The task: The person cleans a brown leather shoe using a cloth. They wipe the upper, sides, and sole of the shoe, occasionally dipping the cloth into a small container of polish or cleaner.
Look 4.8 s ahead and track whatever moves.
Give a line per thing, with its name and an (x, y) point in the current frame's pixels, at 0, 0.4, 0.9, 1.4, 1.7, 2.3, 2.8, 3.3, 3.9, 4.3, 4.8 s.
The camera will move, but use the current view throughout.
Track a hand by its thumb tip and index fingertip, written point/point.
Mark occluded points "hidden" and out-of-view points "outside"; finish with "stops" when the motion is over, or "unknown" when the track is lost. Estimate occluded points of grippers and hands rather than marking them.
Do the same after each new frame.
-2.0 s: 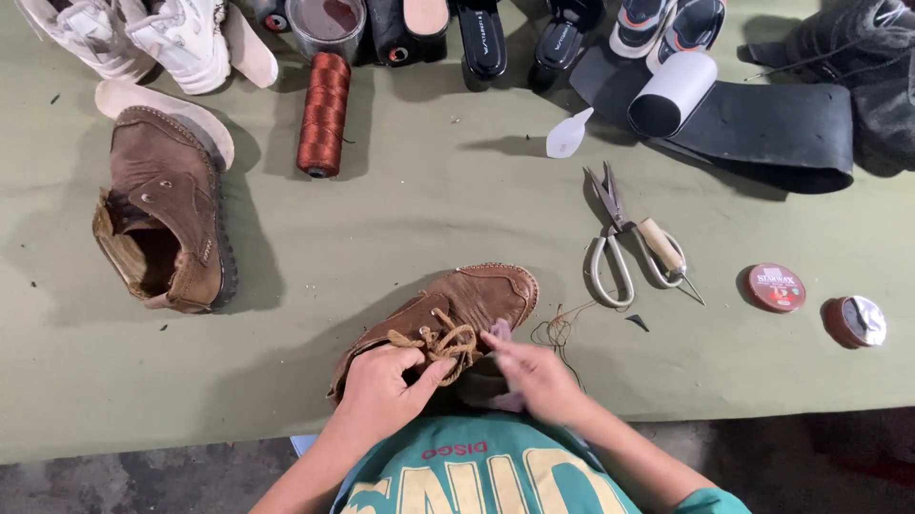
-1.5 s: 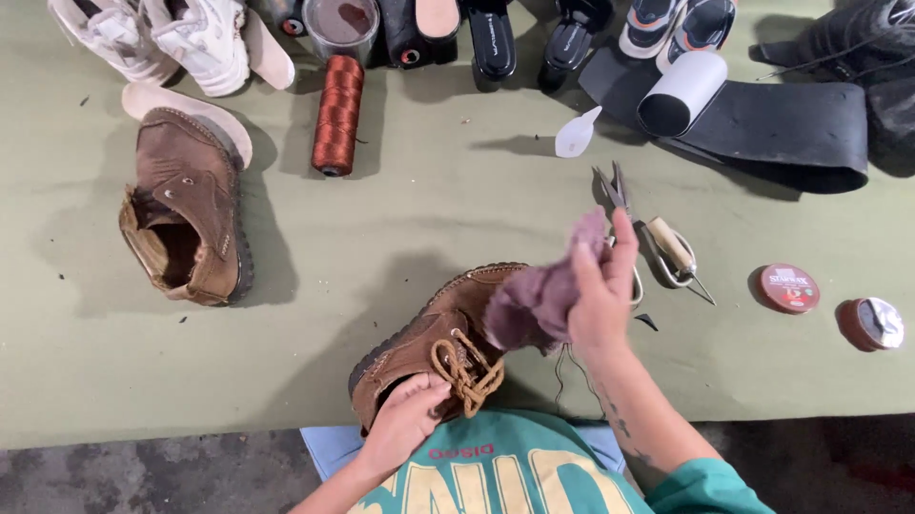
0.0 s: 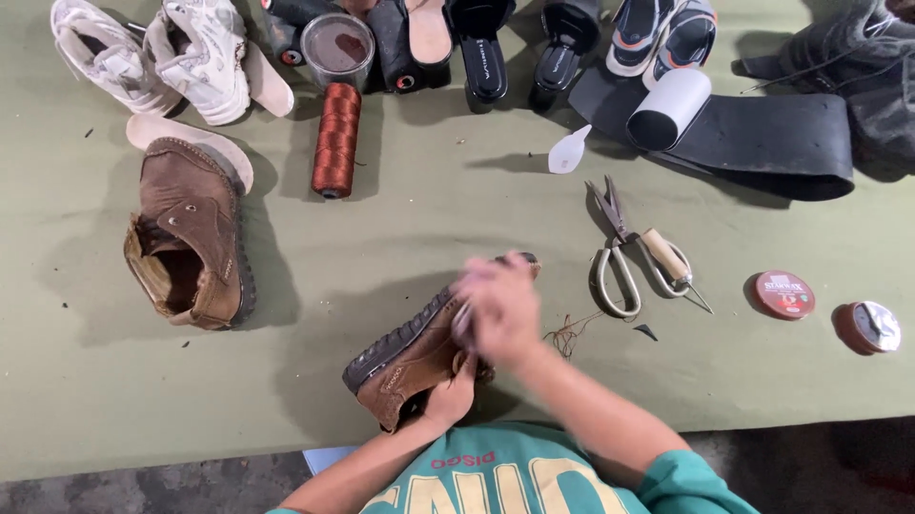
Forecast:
purple cloth: (469, 314) (498, 305) (468, 336) (454, 346) (503, 311) (524, 319) (501, 327) (506, 366) (509, 359) (507, 361) (509, 347)
left hand: (472, 355)/(480, 347) (469, 348)/(475, 334) (470, 358)/(467, 336) (468, 371)/(470, 362) (471, 358)/(478, 340) (485, 346)/(481, 329) (485, 351)/(485, 337) (486, 367)/(480, 369) (476, 360)/(472, 344) (490, 348)/(480, 336) (469, 357)/(470, 356)
right hand: (479, 293)/(460, 303) (489, 260)/(482, 263) (461, 316)/(462, 315) (444, 327)/(451, 325) (503, 279)/(506, 279) (527, 273)/(531, 272) (495, 314)/(498, 312) (492, 339)/(497, 344) (490, 383)/(499, 384) (508, 356)/(515, 367) (511, 348)/(520, 345)

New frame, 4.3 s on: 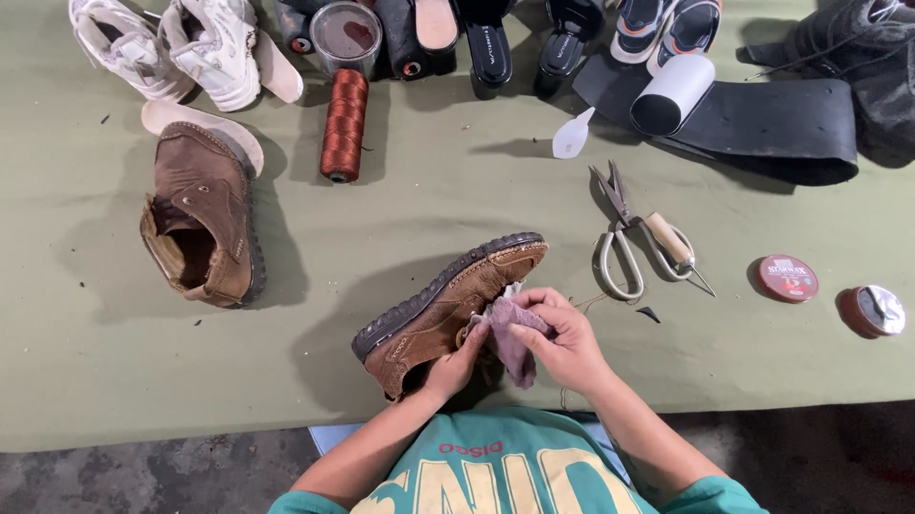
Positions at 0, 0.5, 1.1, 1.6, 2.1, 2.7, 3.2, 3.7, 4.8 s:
purple cloth: (512, 334) (514, 322) (512, 326) (515, 339) (520, 337) (511, 341) (507, 345) (561, 309) (611, 297)
left hand: (495, 327)/(486, 318) (474, 337)/(476, 339) (476, 351)/(481, 353) (504, 338)/(497, 344) (497, 340)/(485, 344) (471, 332)/(478, 322) (482, 321)/(483, 310) (492, 330)/(486, 320) (475, 327)/(469, 309)
right hand: (513, 329)/(519, 340) (516, 323)/(525, 320) (491, 348)/(512, 356) (506, 327)/(520, 330) (532, 308)/(512, 304) (494, 328)/(499, 326) (501, 367)/(510, 370) (541, 334)/(547, 320) (647, 253)/(643, 252)

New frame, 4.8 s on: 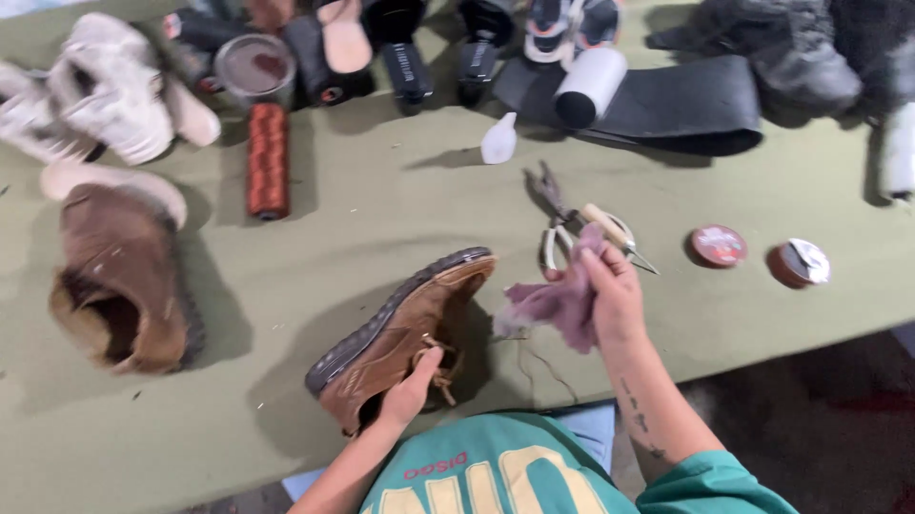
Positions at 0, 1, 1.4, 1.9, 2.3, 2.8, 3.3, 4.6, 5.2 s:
purple cloth: (558, 300) (788, 328) (783, 334) (776, 335) (793, 321) (566, 318) (472, 350) (470, 338) (444, 326)
left hand: (433, 350)/(426, 332) (425, 351)/(422, 332) (423, 359)/(427, 346) (424, 358)/(427, 346) (422, 356)/(426, 346) (404, 353)/(396, 338) (423, 333)/(419, 328) (398, 343)/(397, 330) (401, 348)/(404, 330)
right hand: (583, 253)/(580, 252) (827, 265)/(824, 260) (803, 273)/(798, 264) (778, 270)/(784, 263) (825, 255)/(811, 253) (571, 261)/(553, 250) (466, 303)/(453, 282) (463, 304)/(450, 279) (416, 306)/(409, 308)

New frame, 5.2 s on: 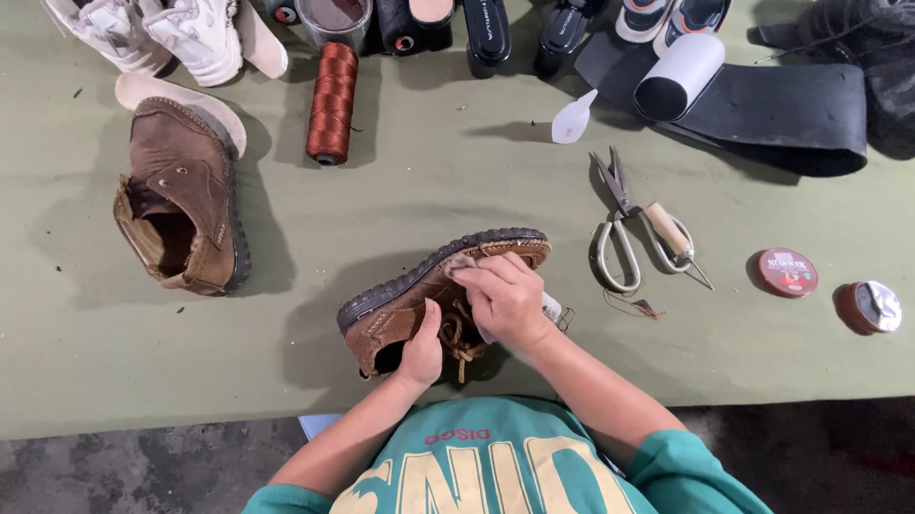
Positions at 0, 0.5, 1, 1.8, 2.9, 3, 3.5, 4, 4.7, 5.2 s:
purple cloth: (489, 300) (492, 290) (493, 317) (517, 325) (494, 293) (513, 298) (443, 303) (490, 283) (472, 273) (473, 269)
left hand: (432, 314)/(437, 297) (453, 293)/(453, 288) (463, 308)/(464, 308) (465, 324)/(467, 313) (457, 305)/(457, 309) (456, 304)/(457, 309) (465, 317)/(467, 311) (473, 304)/(475, 302) (460, 299)/(465, 287) (462, 272)/(466, 273)
right hand: (464, 275)/(457, 276) (484, 286)/(485, 292) (486, 296)/(485, 297) (509, 293)/(509, 291) (502, 278)/(488, 271) (522, 282)/(508, 274) (456, 315)/(437, 300) (491, 278)/(483, 280) (479, 263)/(478, 270) (465, 263)/(465, 270)

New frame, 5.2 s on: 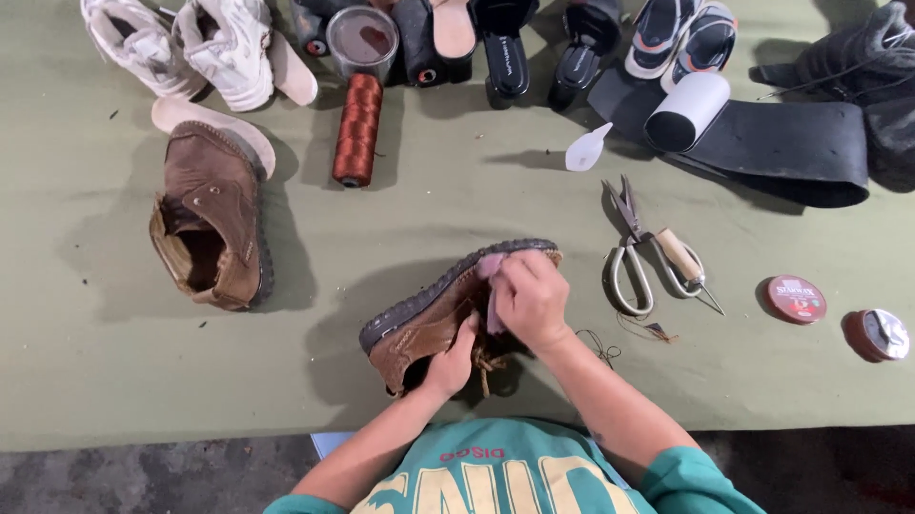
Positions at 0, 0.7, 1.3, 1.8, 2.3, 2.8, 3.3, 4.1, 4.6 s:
purple cloth: (493, 288) (472, 306) (469, 310) (515, 297) (499, 279) (488, 291) (491, 288) (535, 351) (538, 354)
left hand: (480, 290)/(481, 292) (469, 326)/(474, 318) (470, 340)/(472, 321) (478, 324)/(479, 314) (473, 326)/(477, 320) (473, 310)/(476, 308) (472, 322)/(479, 310) (470, 332)/(472, 321) (474, 332)/(475, 321)
right hand: (486, 282)/(486, 289) (480, 302)/(482, 308) (477, 307)/(477, 312) (517, 282)/(515, 286) (501, 277)/(498, 282) (486, 290)/(484, 299) (490, 295)/(480, 296) (556, 303)/(553, 315) (548, 304)/(525, 293)

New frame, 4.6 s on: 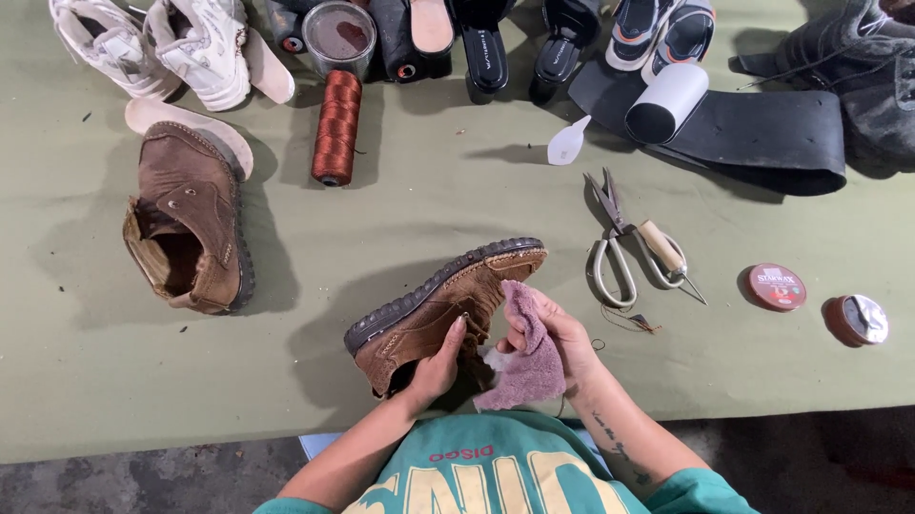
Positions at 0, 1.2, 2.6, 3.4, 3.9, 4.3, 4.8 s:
purple cloth: (525, 354) (499, 322) (492, 322) (495, 318) (496, 307) (531, 335) (511, 317)
left hand: (463, 333)/(464, 322) (462, 323)/(469, 309) (461, 324)/(469, 302) (455, 334)/(461, 319) (457, 334)/(463, 317) (459, 319)/(454, 310) (459, 316)/(454, 324)
right hand: (533, 303)/(510, 293) (489, 329)/(475, 304) (479, 331)/(468, 302) (497, 297)/(487, 273) (497, 310)/(489, 284) (528, 313)/(514, 297) (512, 308)/(500, 293)

